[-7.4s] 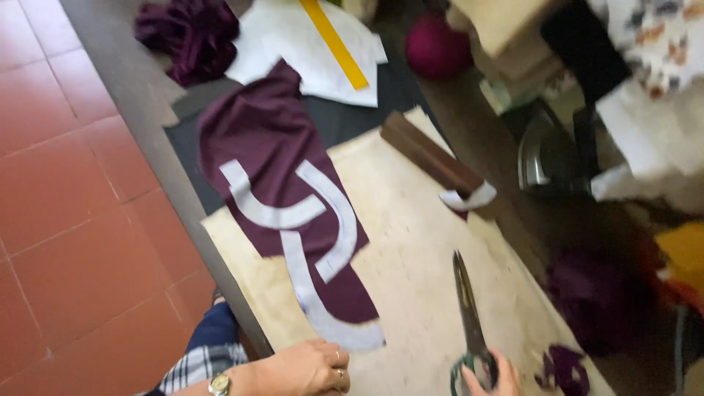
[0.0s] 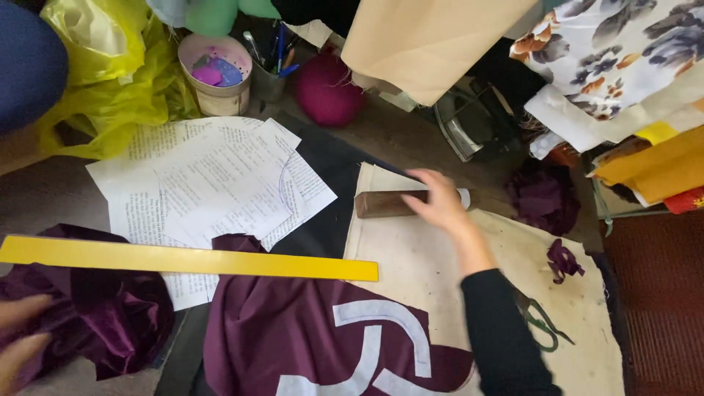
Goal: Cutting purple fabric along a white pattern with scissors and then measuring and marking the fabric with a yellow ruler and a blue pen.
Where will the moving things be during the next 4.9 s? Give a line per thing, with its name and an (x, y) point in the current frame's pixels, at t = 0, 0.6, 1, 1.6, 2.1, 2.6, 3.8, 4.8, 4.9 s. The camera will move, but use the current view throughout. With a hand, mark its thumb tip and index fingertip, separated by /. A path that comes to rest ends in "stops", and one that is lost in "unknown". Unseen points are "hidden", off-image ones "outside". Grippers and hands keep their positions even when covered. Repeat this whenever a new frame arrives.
yellow ruler: (192, 261) (197, 267) (201, 345) outside outside outside outside outside outside
blue pen: hidden hidden hidden hidden (194, 211) hidden (382, 279) (533, 365) (521, 356)
printed paper sheets: (209, 192) (209, 192) (209, 192) (202, 203) (113, 146) (150, 189) (183, 212) stops
crumpled purple cloth: (88, 306) (88, 306) (88, 306) (57, 321) outside outside stops
small curved white and purple fabric piece: (464, 199) (469, 245) stops
left hand: (44, 340)/(45, 299) (155, 282)/(173, 251) (197, 356)/(202, 326) (126, 353)/(95, 301) outside (181, 327)/(190, 286) (273, 390)/(269, 359) outside outside
right hand: (405, 197)/(406, 172) (493, 244)/(490, 228) (324, 230)/(317, 221) (269, 194)/(254, 199) (273, 127)/(223, 144) (230, 225)/(180, 203) (366, 266)/(354, 256) (526, 354)/(509, 363) (511, 343)/(494, 340)

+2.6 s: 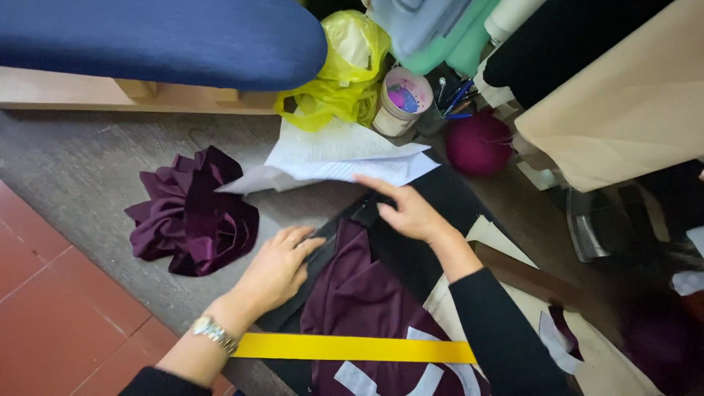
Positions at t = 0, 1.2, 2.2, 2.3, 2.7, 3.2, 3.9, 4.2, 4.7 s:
yellow ruler: (352, 349) (367, 384) outside outside outside outside outside outside outside
blue pen: hidden (501, 310) outside outside outside outside (533, 368) (548, 364) (549, 364)
blue pen cap: hidden hidden outside outside outside outside (527, 353) (543, 354) (544, 357)
printed paper sheets: (336, 157) (331, 185) stops
left hand: (303, 268)/(322, 241) (342, 361)/(352, 332) outside outside outside outside outside outside outside
right hand: (379, 208)/(356, 176) (480, 294)/(473, 281) outside outside outside outside/(543, 388) (517, 368)/(524, 352) (542, 360)/(525, 357) (543, 357)/(531, 363)

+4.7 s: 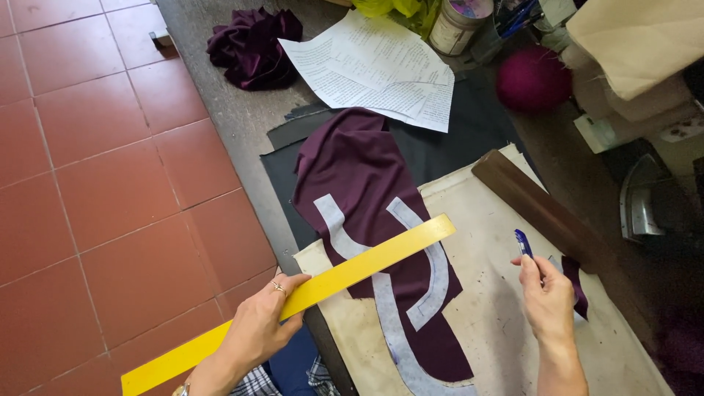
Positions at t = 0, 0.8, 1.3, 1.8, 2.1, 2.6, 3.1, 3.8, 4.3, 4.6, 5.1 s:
yellow ruler: (293, 304) (286, 297) (276, 290) (278, 302) (274, 306) (224, 197) (245, 279) (244, 287) (249, 285) stops
blue pen: (527, 253) (522, 233) (540, 313) (494, 322) (493, 311) (372, 308) (397, 312) (481, 273) (467, 269) stops
blue pen cap: (523, 241) (509, 223) (510, 230) stops
left hand: (297, 316)/(308, 280) (292, 315)/(299, 274) (284, 302)/(292, 268) (299, 319)/(317, 286) (302, 308)/(285, 328) (244, 203)/(222, 179) (358, 318)/(373, 283) (325, 308)/(335, 281) (332, 301)/(339, 270) stops
right hand: (526, 259)/(512, 269) (529, 237)/(517, 261) (536, 294)/(532, 272) (470, 303)/(466, 291) (478, 287)/(469, 279) (343, 309)/(360, 269) (390, 321)/(380, 285) (466, 256)/(442, 251) (443, 263)/(444, 259) stops

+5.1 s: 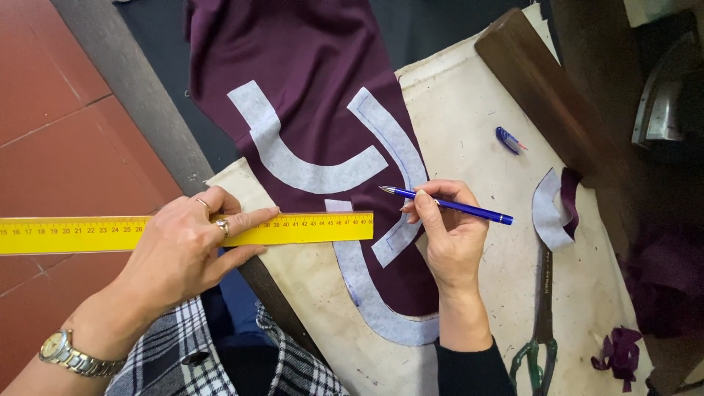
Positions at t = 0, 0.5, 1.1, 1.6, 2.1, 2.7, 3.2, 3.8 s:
yellow ruler: (127, 234) (126, 233) (136, 238) (164, 233) (168, 232) stops
blue pen: (450, 205) (448, 206) (412, 216) (413, 220) (409, 220) (408, 220) (419, 220) (392, 216)
left hand: (261, 247)/(274, 205) (260, 246)/(273, 204) (271, 266)/(288, 220) (309, 272)/(326, 215) stops
right hand: (418, 195)/(419, 191) (416, 197)/(416, 193) (381, 213)/(379, 204) (376, 214)/(374, 210) (373, 214)/(370, 211) (374, 214)/(372, 209) (380, 212)/(376, 209) (359, 213)/(357, 208)

